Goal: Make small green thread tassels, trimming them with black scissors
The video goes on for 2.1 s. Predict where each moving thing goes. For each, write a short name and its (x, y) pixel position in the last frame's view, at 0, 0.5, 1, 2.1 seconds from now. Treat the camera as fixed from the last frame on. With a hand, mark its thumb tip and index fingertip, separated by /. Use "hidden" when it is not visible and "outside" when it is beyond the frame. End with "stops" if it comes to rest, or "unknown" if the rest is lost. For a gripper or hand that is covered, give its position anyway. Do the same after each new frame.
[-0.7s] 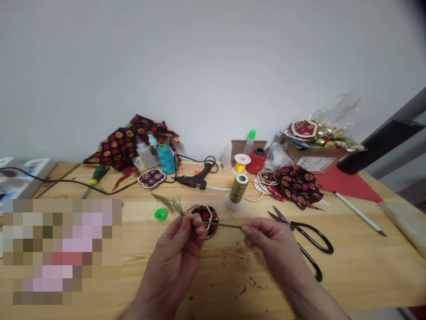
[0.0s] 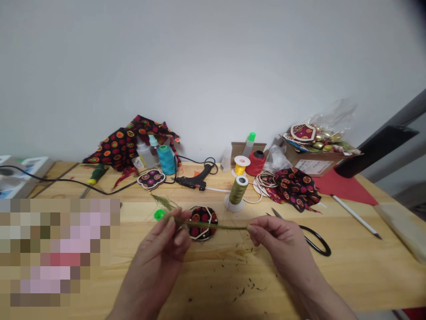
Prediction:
long green thread bundle: (212, 226) (233, 240) hidden (216, 271)
left hand: (177, 216)/(179, 209) (230, 236)/(246, 229) (237, 248)/(242, 264) (231, 238)/(233, 245)
right hand: (248, 225)/(248, 234) (239, 246)/(239, 265) (237, 248)/(236, 261) (300, 245)/(293, 229)

